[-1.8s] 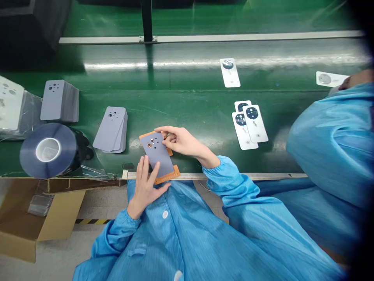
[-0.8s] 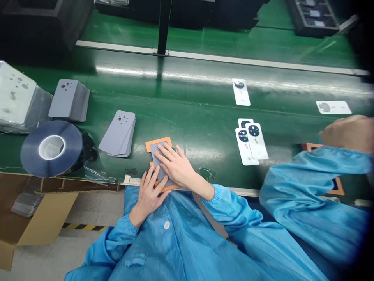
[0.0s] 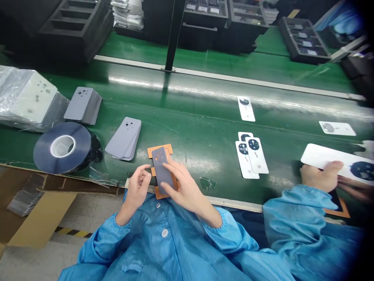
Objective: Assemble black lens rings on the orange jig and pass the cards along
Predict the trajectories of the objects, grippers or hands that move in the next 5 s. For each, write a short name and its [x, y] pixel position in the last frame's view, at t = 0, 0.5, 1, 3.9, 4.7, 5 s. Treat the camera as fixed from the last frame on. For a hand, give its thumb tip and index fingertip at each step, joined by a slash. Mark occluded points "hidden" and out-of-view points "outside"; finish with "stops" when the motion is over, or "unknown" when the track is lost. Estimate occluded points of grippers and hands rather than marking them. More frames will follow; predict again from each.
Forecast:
white and grey phone back card: [164, 170] [147, 172] [164, 116] [204, 104] stops
black lens ring: hidden hidden hidden hidden [99, 162] [142, 165]
left hand: [149, 172]/[151, 168] [141, 167]/[144, 168] [104, 162]/[108, 159] [116, 165]/[108, 157] [90, 166]/[91, 165] [138, 165]/[137, 162]
right hand: [163, 183]/[161, 165] [162, 184]/[159, 169] [176, 127]/[175, 122] [129, 172]/[114, 165] [122, 172]/[117, 165] [149, 161]/[146, 158]

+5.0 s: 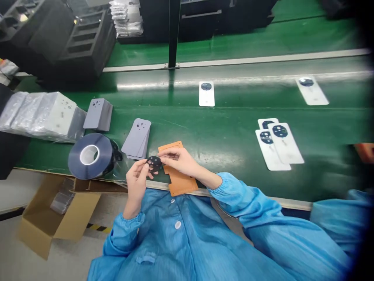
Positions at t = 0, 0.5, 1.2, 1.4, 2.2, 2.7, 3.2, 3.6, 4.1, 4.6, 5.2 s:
white and grey phone back card: [136, 137] [136, 137] [136, 137] [136, 137] [136, 137] [136, 137] [136, 137] [136, 137] [137, 143] [169, 154] [176, 167]
black lens ring: [154, 164] [172, 164] [172, 156] [172, 156] [173, 156] [172, 156] [172, 156] [173, 157] [173, 157] hidden hidden
left hand: [149, 164]/[149, 162] [166, 163]/[165, 161] [166, 159]/[160, 158] [167, 159]/[161, 157] [166, 160]/[161, 159] [166, 160]/[162, 159] [154, 162]/[154, 161] [147, 156]/[136, 145] [136, 159]/[135, 147] [163, 177]/[172, 167] [180, 194]/[181, 179]
right hand: [159, 160]/[157, 157] [176, 159]/[175, 158] [177, 154]/[175, 152] [178, 154]/[175, 152] [176, 153]/[177, 151] [177, 154]/[178, 151] [179, 153]/[178, 151] [181, 150]/[179, 150] [180, 152]/[179, 150] [177, 150]/[175, 133] [186, 162]/[176, 145]

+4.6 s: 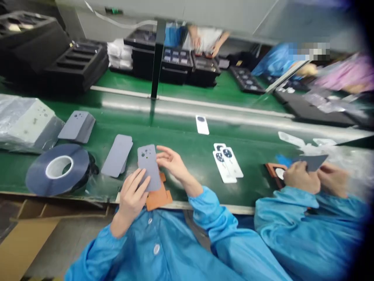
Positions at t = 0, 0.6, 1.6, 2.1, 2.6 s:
white and grey phone back card: [148, 167] [154, 181] stops
left hand: [141, 190]/[150, 178] [156, 209]/[158, 193] [154, 208]/[157, 194] [154, 205]/[158, 189] [145, 193]/[144, 182]
right hand: [156, 163]/[155, 150] [163, 176]/[155, 160] [148, 185]/[145, 172] [158, 181]/[158, 169] [154, 187]/[152, 179]

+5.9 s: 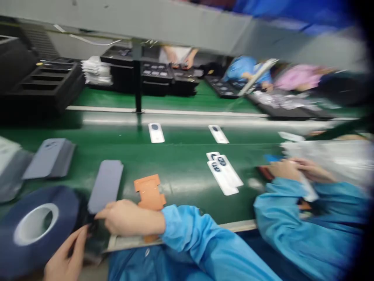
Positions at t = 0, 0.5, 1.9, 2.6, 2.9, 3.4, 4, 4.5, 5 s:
black lens ring: hidden hidden [57, 242] [139, 212] [148, 189] stops
left hand: [87, 229]/[88, 227] [85, 231]/[85, 226] [41, 250]/[56, 239] [133, 212]/[134, 211] [135, 201]/[133, 201] [139, 192]/[136, 194] [141, 190]/[135, 194] [141, 190]/[134, 195] [140, 191]/[131, 201]
right hand: [105, 221]/[98, 220] [93, 236]/[93, 231] [90, 236]/[93, 229] [145, 206]/[142, 202] [155, 190]/[151, 185] [154, 188]/[150, 184] [154, 188]/[150, 184] [154, 186]/[151, 184] [152, 187]/[155, 186]

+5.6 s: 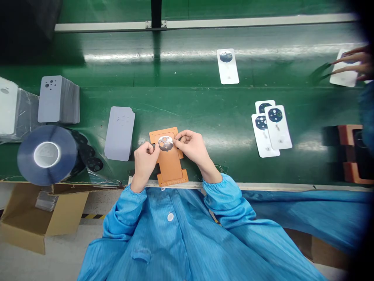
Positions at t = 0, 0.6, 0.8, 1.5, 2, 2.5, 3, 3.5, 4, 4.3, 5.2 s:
white and grey phone back card: [119, 133] [119, 133] [119, 133] [119, 133] [103, 134] [163, 160] [170, 157] [168, 158] [167, 156] [165, 156] [151, 165]
black lens ring: [165, 143] [165, 143] [166, 143] [166, 143] [165, 144] hidden hidden hidden hidden hidden [150, 152]
left hand: [157, 146]/[148, 156] [154, 153]/[155, 148] [136, 161]/[133, 154] [133, 160]/[125, 148] [91, 169]/[95, 157] [164, 173]/[170, 175] [173, 185]/[167, 164] [171, 183]/[173, 170] [171, 183]/[172, 170] [171, 182]/[172, 169] [149, 164]/[151, 164]
right hand: [173, 142]/[176, 141] [176, 141]/[174, 140] [174, 138]/[168, 138] [167, 133]/[164, 133] [163, 130]/[161, 130] [170, 146]/[157, 122] [173, 142]/[168, 134] [173, 141]/[167, 134] [166, 154]/[159, 146] [164, 154]/[159, 147] [166, 167]/[162, 161]

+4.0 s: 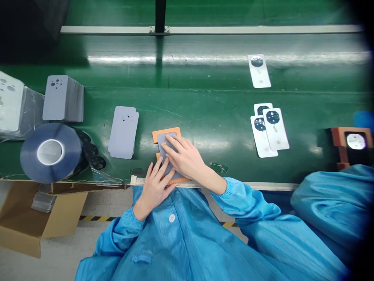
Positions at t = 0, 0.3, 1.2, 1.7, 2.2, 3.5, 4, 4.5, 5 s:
white and grey phone back card: [170, 155] [169, 155] [157, 163] [155, 104] [164, 72] [157, 79] stops
black lens ring: hidden hidden [157, 149] [154, 89] [167, 64] [152, 67] stops
black lens ring: hidden hidden [98, 165] [98, 165] [98, 165] [102, 166] [97, 173] [72, 175] [149, 160]
left hand: [174, 182]/[175, 169] [173, 181]/[175, 168] [153, 162]/[154, 162] [136, 163]/[138, 158] [84, 183]/[89, 180] [104, 170]/[103, 159] [98, 171]/[101, 165] [61, 181]/[72, 178] [140, 157]/[144, 154]
right hand: [169, 153]/[162, 145] [167, 153]/[162, 146] [170, 165]/[165, 159] [167, 118]/[169, 112] [177, 79]/[178, 80] [112, 182]/[103, 175] [113, 190]/[95, 181] [115, 199]/[100, 186] [152, 156]/[149, 152]

